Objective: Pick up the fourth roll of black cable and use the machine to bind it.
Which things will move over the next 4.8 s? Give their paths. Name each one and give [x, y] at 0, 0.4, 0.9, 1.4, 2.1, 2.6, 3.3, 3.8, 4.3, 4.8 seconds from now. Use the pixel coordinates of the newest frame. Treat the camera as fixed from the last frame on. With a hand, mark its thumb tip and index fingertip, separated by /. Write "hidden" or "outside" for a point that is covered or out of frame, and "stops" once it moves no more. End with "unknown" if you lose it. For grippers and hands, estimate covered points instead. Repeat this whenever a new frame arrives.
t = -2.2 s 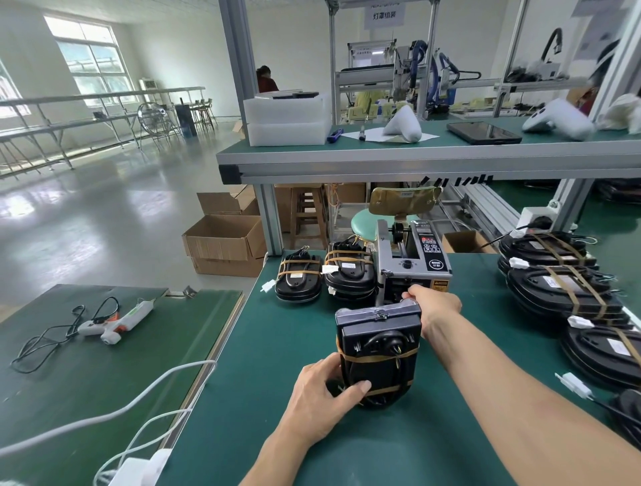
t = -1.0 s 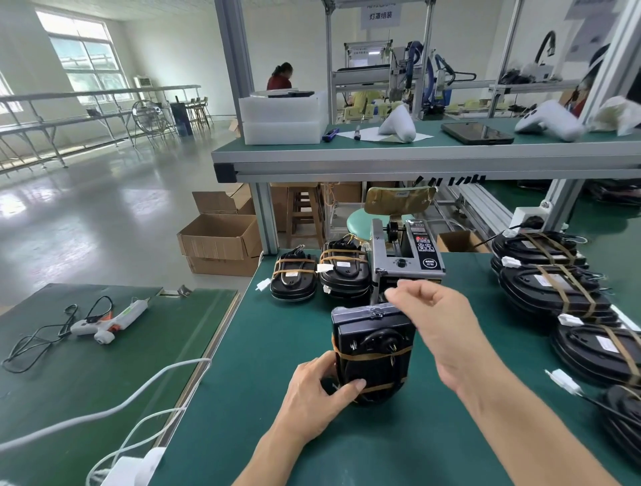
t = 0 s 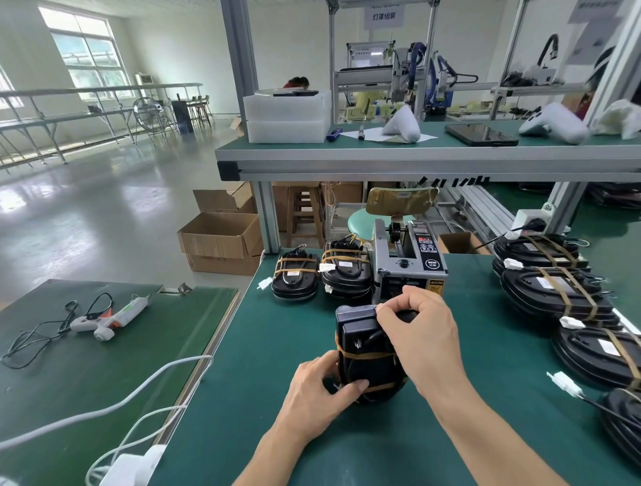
black oval cable unit with rubber bands: [373, 354] [371, 353] [372, 353] [371, 353] [372, 353] [372, 353] [374, 349] [354, 344] [284, 262] [297, 268]
left hand: [362, 378]/[353, 365] [360, 377]/[350, 369] [362, 378]/[354, 366] [360, 379]/[353, 369] [361, 378]/[356, 367] [360, 377]/[355, 368] [361, 373]/[354, 367] [333, 351]/[324, 374] [267, 260]/[276, 284] [279, 258]/[281, 285]
right hand: [381, 309]/[382, 318] [379, 306]/[378, 315] [377, 309]/[377, 320] [377, 306]/[376, 317] [380, 305]/[383, 315] [376, 303]/[388, 283] [438, 332]/[413, 318] [412, 362]/[402, 363] [403, 370]/[399, 369] [394, 373]/[395, 361]

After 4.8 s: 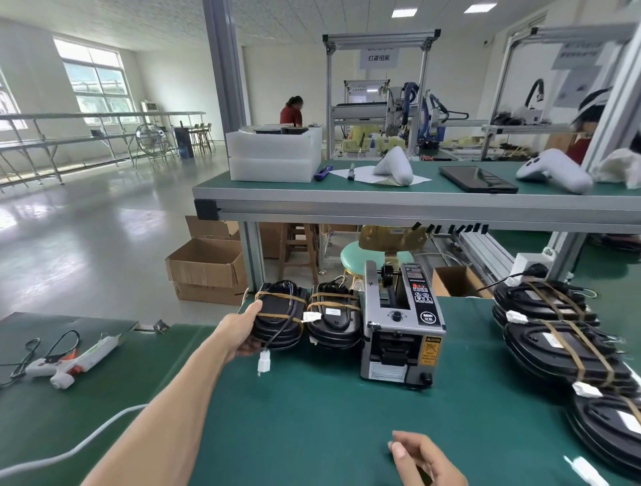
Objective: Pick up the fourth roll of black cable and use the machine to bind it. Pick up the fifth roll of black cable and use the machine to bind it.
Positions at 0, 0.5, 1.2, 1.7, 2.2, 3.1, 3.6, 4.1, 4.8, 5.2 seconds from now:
black oval cable unit with rubber bands: outside outside outside outside outside outside [437, 422] [418, 436] [394, 449] [400, 452]
left hand: [260, 302]/[262, 332] [253, 297]/[258, 337] [248, 410]/[267, 427] [262, 419]/[271, 448] [266, 422]/[273, 454] [265, 424]/[267, 461] [277, 423]/[274, 457] [325, 437]/[331, 431] [355, 441]/[364, 415] [365, 445]/[366, 416]
right hand: [386, 453]/[386, 439] [387, 455]/[388, 450] [393, 454]/[390, 448] outside outside outside [437, 417]/[420, 373] [425, 425]/[394, 382] [399, 435]/[371, 394] [406, 360]/[399, 359]

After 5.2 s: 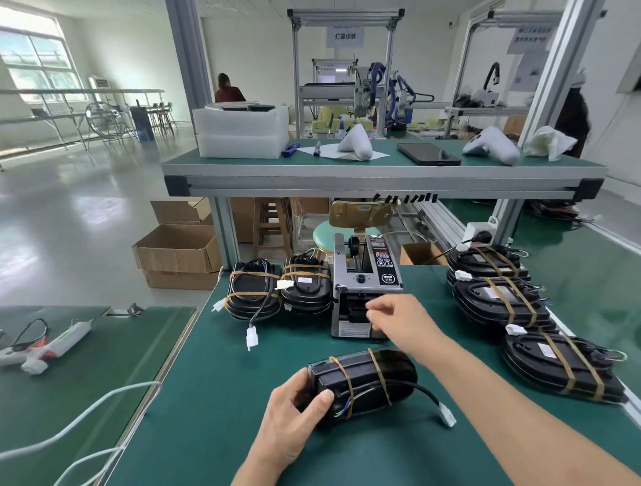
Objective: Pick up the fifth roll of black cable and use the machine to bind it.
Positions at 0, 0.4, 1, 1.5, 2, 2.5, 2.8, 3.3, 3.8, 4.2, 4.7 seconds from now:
left hand: [333, 381]/[334, 362] [337, 386]/[335, 365] [341, 396]/[329, 383] [342, 402]/[324, 393] [345, 404]/[321, 398] [347, 405]/[320, 400] [347, 404]/[319, 400] [346, 406]/[317, 399] [348, 405]/[319, 399] [348, 407]/[316, 401] [348, 405]/[324, 395]
right hand: [369, 314]/[363, 314] [374, 313]/[377, 313] [362, 310]/[375, 306] [361, 309]/[374, 307] [353, 321]/[353, 326] [339, 377]/[342, 391] [337, 374]/[340, 390] [336, 377]/[338, 395] [333, 381]/[337, 392] [337, 379]/[342, 389] [336, 370]/[346, 366]

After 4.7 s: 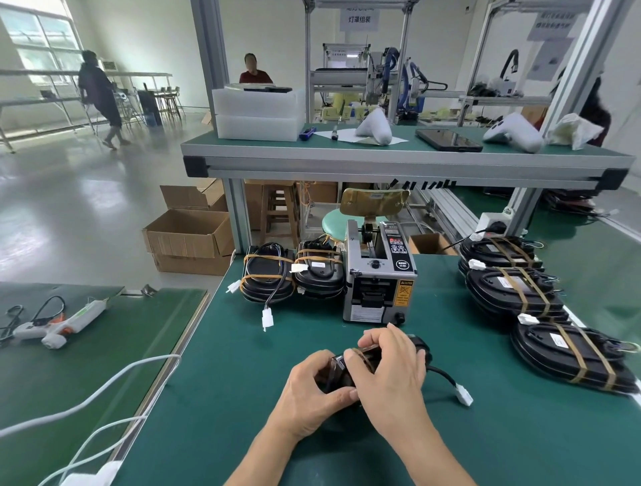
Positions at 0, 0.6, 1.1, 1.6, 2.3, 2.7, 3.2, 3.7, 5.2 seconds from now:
right hand: [352, 350]/[362, 347] [391, 297]/[389, 304] [383, 294]/[382, 295] [379, 294]/[380, 295] [378, 293]/[381, 295] [383, 300]/[381, 305] [411, 334]/[414, 345] [403, 335]/[405, 338] [406, 323]/[414, 330]

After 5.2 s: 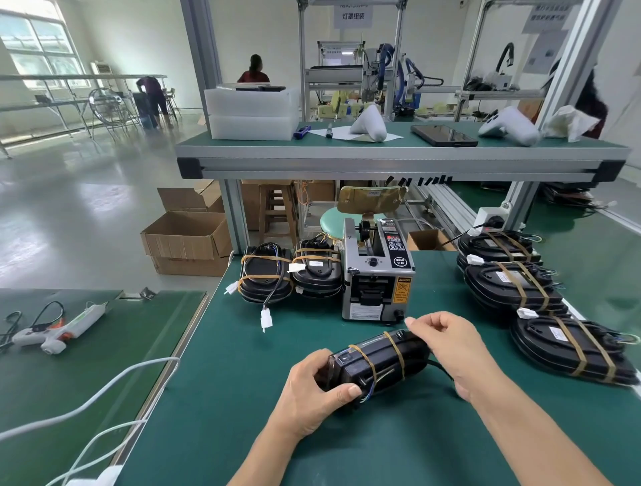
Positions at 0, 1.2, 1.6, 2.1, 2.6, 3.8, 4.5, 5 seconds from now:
black oval cable unit with rubber bands: [380, 364] [378, 362] [376, 362] [365, 357] [362, 358] stops
left hand: [362, 379]/[331, 377] [361, 376]/[340, 373] [350, 364]/[347, 354] [360, 377]/[348, 341] [359, 370]/[349, 358] [361, 377]/[347, 360] [363, 375]/[348, 358] [363, 379]/[345, 363]
right hand: [405, 320]/[413, 327] [409, 332]/[405, 321] [409, 364]/[408, 336] [354, 351]/[342, 311] [399, 243]/[393, 244] [373, 290]/[376, 291] [371, 305]/[371, 304] [392, 302]/[396, 311]

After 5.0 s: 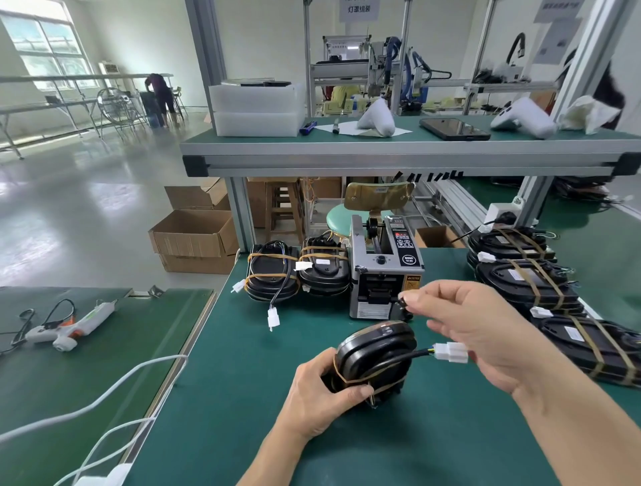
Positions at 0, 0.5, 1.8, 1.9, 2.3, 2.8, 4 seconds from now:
left hand: [372, 380]/[353, 363] [373, 381]/[354, 360] [371, 382]/[354, 360] [371, 381]/[354, 361] [371, 382]/[354, 360] [372, 381]/[356, 358] [373, 377]/[361, 349]
right hand: [402, 302]/[406, 311] [385, 323]/[386, 331] [389, 326]/[387, 325] [387, 326]/[387, 325] [385, 330]/[387, 327] [386, 328]/[395, 316] [375, 319]/[369, 319]

